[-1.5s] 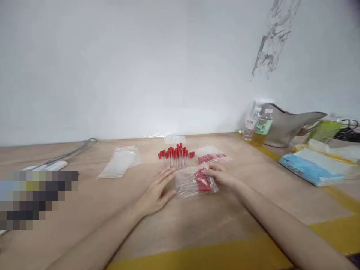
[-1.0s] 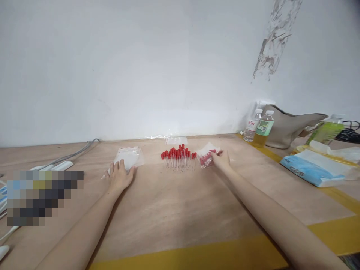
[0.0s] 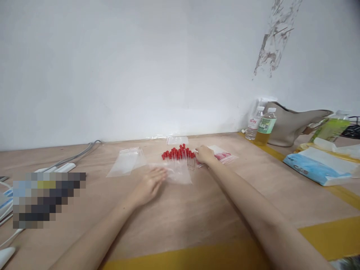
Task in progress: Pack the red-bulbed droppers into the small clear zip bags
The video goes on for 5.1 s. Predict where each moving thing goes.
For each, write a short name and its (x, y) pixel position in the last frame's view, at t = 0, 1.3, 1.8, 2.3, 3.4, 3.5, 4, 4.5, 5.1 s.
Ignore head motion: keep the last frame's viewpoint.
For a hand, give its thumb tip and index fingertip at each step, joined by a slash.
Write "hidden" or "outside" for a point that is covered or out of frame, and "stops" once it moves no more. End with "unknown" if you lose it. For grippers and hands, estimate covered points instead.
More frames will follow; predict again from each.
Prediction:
small clear zip bag: (175, 173) (188, 195) (186, 191) (185, 190) (188, 186) (189, 185) (189, 185) (192, 184) (194, 184)
red-bulbed dropper: hidden (221, 170) (212, 177) (212, 176) (197, 187) (196, 188) (192, 189) (195, 191) (196, 195)
left hand: (163, 179)/(170, 174) (188, 191)/(189, 179) (189, 205)/(195, 191) (192, 203)/(195, 188) (188, 197)/(190, 181) (185, 200)/(190, 184) (186, 201)/(190, 187) (185, 198)/(190, 186) (184, 198)/(191, 190)
right hand: (195, 152)/(196, 153) (223, 157)/(227, 159) (215, 166)/(218, 167) (215, 166)/(217, 166) (206, 187)/(202, 185) (208, 186)/(204, 183) (204, 184)/(201, 184) (204, 182)/(210, 183) (211, 179)/(213, 174)

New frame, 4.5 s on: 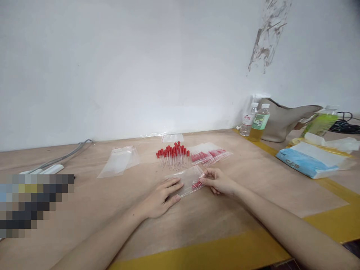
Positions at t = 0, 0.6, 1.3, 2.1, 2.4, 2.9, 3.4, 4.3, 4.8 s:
red-bulbed dropper: hidden hidden (188, 157) (215, 167) (197, 178) (190, 186) (190, 188) (187, 189) (187, 189)
right hand: (198, 179)/(204, 180) (206, 177)/(208, 171) (187, 155)/(188, 155) (215, 158)/(221, 157) (207, 169)/(211, 168) (202, 185)/(203, 181) (201, 185)/(202, 183) (202, 163)/(203, 166) (185, 150)/(185, 152)

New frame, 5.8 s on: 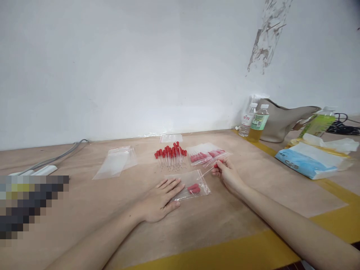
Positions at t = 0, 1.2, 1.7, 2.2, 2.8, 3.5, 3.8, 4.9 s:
red-bulbed dropper: (210, 170) (188, 186) (187, 185) (183, 187) stops
red-bulbed dropper: hidden hidden hidden hidden (184, 156) (216, 166) (205, 171) (186, 183)
right hand: (216, 159)/(218, 161) (201, 187)/(197, 181) (200, 185)/(195, 181) (203, 170)/(201, 172) (185, 156)/(186, 154) (220, 157)/(223, 158) (210, 164)/(211, 164) (196, 180)/(195, 176)

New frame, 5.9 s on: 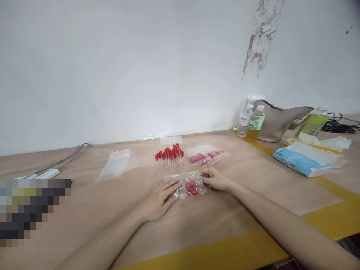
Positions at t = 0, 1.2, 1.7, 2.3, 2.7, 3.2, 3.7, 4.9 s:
red-bulbed dropper: hidden hidden (180, 156) (186, 148) (215, 169) (208, 172) (204, 176) (186, 185)
right hand: (195, 180)/(199, 184) (185, 156)/(186, 154) (178, 156)/(177, 154) (182, 152)/(188, 141) (214, 169)/(216, 156) (210, 166)/(217, 165) (208, 171)/(213, 170) (197, 183)/(192, 182)

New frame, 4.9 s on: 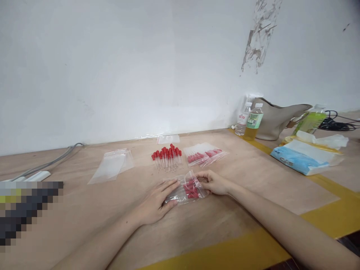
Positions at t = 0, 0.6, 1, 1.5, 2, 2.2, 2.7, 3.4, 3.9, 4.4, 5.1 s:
small clear zip bag: (185, 188) (186, 188) (184, 189) (203, 152) stops
small clear zip bag: hidden hidden hidden hidden (108, 167) (110, 167) (117, 155) (183, 190) stops
red-bulbed dropper: hidden hidden hidden hidden hidden hidden (182, 157) (197, 143) (207, 169) (199, 175) (192, 184)
left hand: (176, 202)/(182, 183) (176, 201)/(181, 182) (177, 202)/(183, 186) (131, 168)/(128, 162) (121, 172)/(115, 173) (118, 174)/(116, 178) (119, 164)/(121, 159) (171, 205)/(180, 194) (171, 204)/(180, 194) (172, 204)/(180, 190) unknown
right hand: (195, 183)/(190, 182) (190, 177)/(192, 180) (193, 175)/(193, 179) (210, 148)/(207, 147) (194, 160)/(200, 160) (196, 157)/(200, 153) (181, 153)/(180, 152) (198, 140)/(198, 137) (209, 158)/(212, 157) (206, 164)/(208, 165) (200, 187)/(202, 182)

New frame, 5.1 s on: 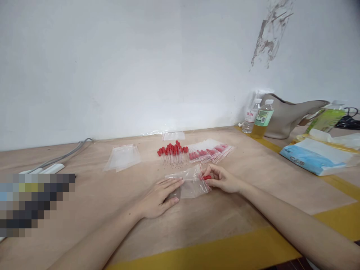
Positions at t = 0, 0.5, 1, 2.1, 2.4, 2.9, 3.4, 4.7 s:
red-bulbed dropper: (198, 180) (191, 188) stops
red-bulbed dropper: hidden hidden hidden (209, 151) (214, 163) (197, 180) (190, 185) (187, 186)
right hand: (206, 183)/(208, 179) (204, 185)/(201, 187) (208, 172)/(203, 169) (211, 139)/(214, 137) (217, 155)/(222, 154) (203, 180)/(205, 178) (206, 194)/(202, 183) (204, 169)/(205, 166)

